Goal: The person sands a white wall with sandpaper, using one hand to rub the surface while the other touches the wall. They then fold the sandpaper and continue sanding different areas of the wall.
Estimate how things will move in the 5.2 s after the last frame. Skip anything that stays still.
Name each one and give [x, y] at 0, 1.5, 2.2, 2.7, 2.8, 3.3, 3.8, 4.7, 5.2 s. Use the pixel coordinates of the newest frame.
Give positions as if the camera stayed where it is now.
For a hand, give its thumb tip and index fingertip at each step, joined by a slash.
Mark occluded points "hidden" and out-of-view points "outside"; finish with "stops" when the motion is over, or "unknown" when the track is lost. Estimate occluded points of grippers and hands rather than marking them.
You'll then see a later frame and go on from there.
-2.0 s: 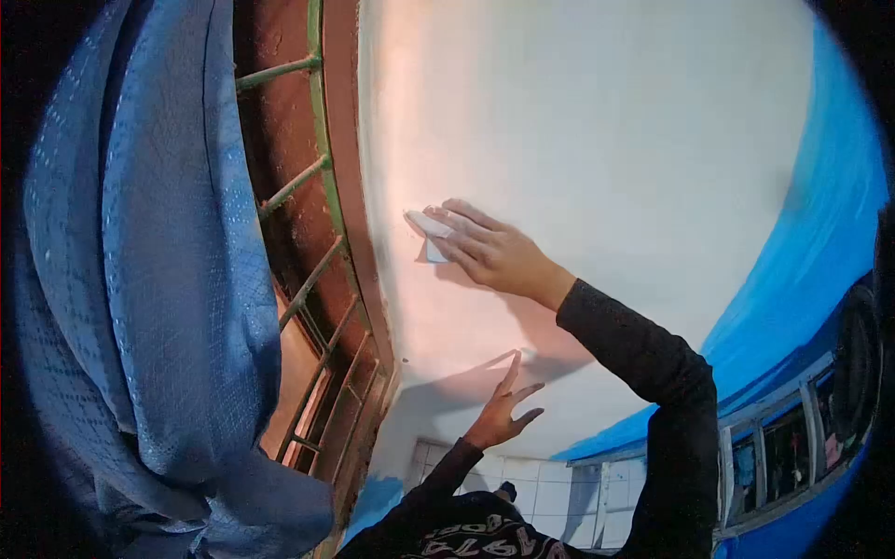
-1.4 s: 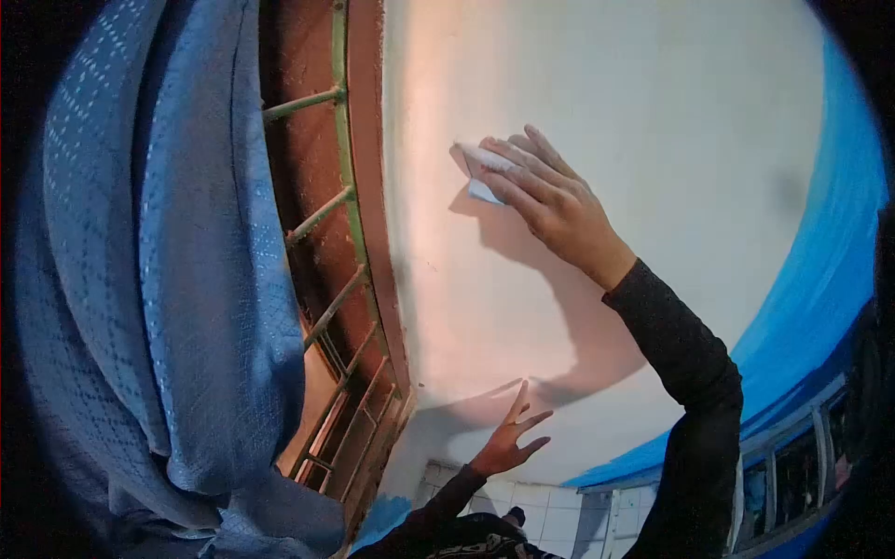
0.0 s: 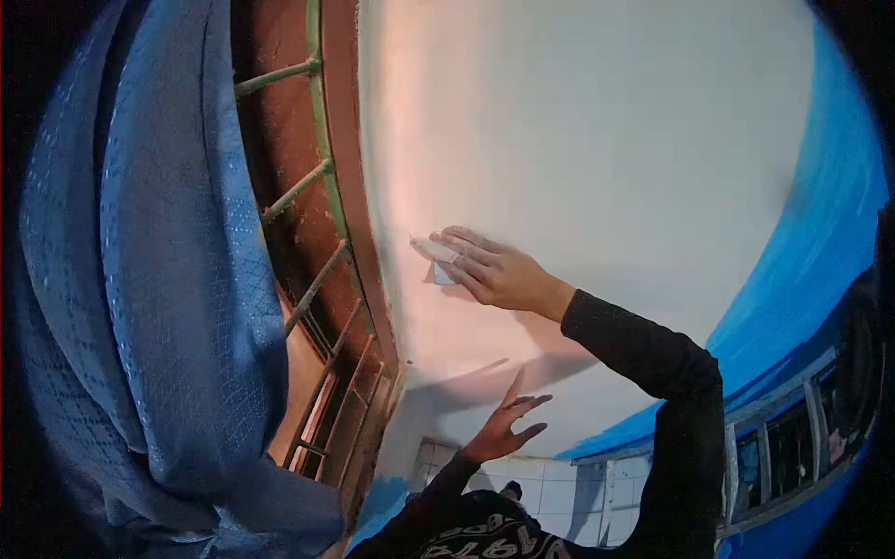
pale folded sandpaper sheet: [441, 261] [459, 235] [473, 322] [474, 312] [472, 270] [463, 264] [478, 219] [469, 321] [487, 349]
left hand: [543, 428]/[547, 395] [521, 402]/[526, 358] [511, 400]/[515, 382] [510, 397]/[504, 391] [509, 399]/[503, 394] [507, 401]/[508, 390] [509, 401]/[511, 385] [471, 369]/[466, 345] [479, 363]/[474, 357]
right hand: [454, 276]/[431, 233] [465, 280]/[444, 249] [487, 330]/[475, 327] [487, 323]/[470, 320] [490, 283]/[459, 275] [483, 273]/[479, 275] [493, 252]/[479, 216] [485, 339]/[467, 315] [498, 340]/[492, 342]

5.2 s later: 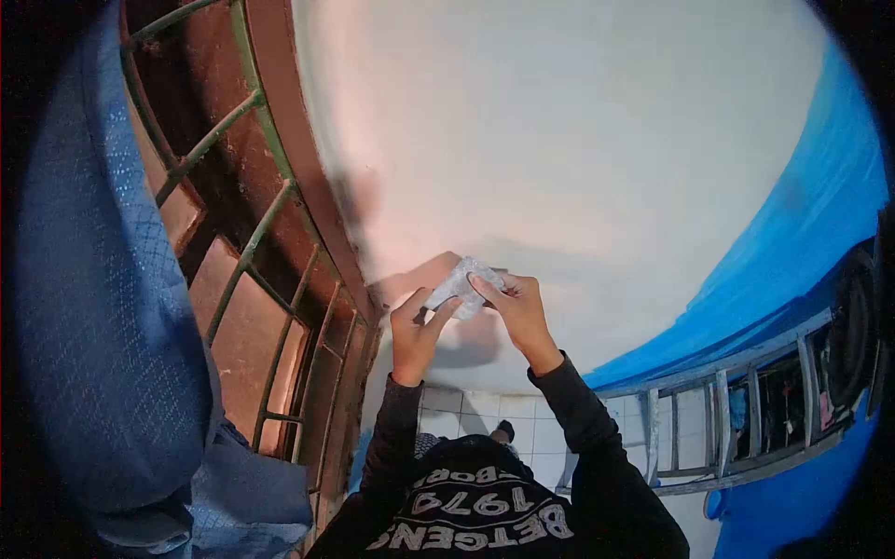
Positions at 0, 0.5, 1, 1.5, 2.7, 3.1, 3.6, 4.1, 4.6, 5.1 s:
pale folded sandpaper sheet: [463, 288] [473, 327] [471, 356] [471, 360] [451, 360] [486, 239] [481, 197] [488, 160] [494, 187] [475, 233]
left hand: [455, 304]/[449, 298] [450, 312]/[455, 311] [462, 354]/[470, 346] [459, 356]/[470, 344] [447, 355]/[451, 344] [427, 354]/[432, 339] [468, 371]/[474, 364] [480, 384]/[487, 377] [470, 384]/[475, 377] [478, 387]/[483, 381]
right hand: [474, 277]/[468, 279] [508, 318]/[481, 314] [462, 369]/[463, 357] [472, 362]/[478, 350] [451, 363]/[454, 365] [486, 266]/[472, 242] [477, 226]/[456, 187] [480, 199]/[460, 159] [490, 229]/[467, 193] [476, 258]/[451, 234]

